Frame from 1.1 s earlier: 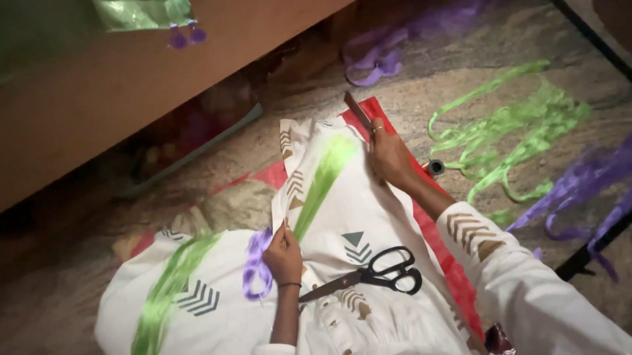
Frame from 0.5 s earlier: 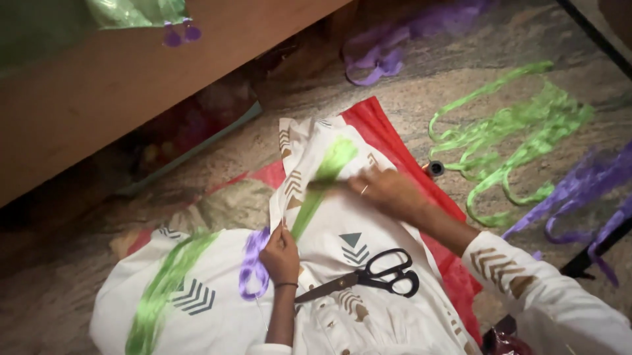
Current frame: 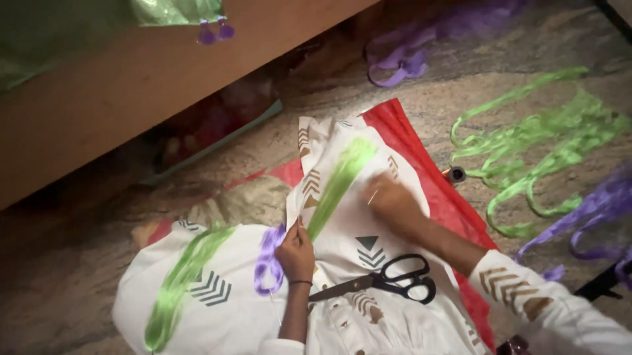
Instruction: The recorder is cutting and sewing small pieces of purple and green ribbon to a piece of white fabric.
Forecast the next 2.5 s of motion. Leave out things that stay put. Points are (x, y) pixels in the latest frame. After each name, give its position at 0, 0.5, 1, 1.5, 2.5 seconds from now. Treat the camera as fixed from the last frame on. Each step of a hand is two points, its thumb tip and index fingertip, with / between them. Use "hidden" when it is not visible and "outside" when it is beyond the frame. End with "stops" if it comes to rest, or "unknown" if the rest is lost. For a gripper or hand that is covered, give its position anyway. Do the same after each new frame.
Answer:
brown comb: (361, 185) (341, 211) (376, 154) (335, 163) (371, 143)
right hand: (384, 183)/(377, 180) (382, 202)/(371, 192) (385, 184)/(382, 169) (377, 169)/(358, 150) (386, 155)/(383, 136)

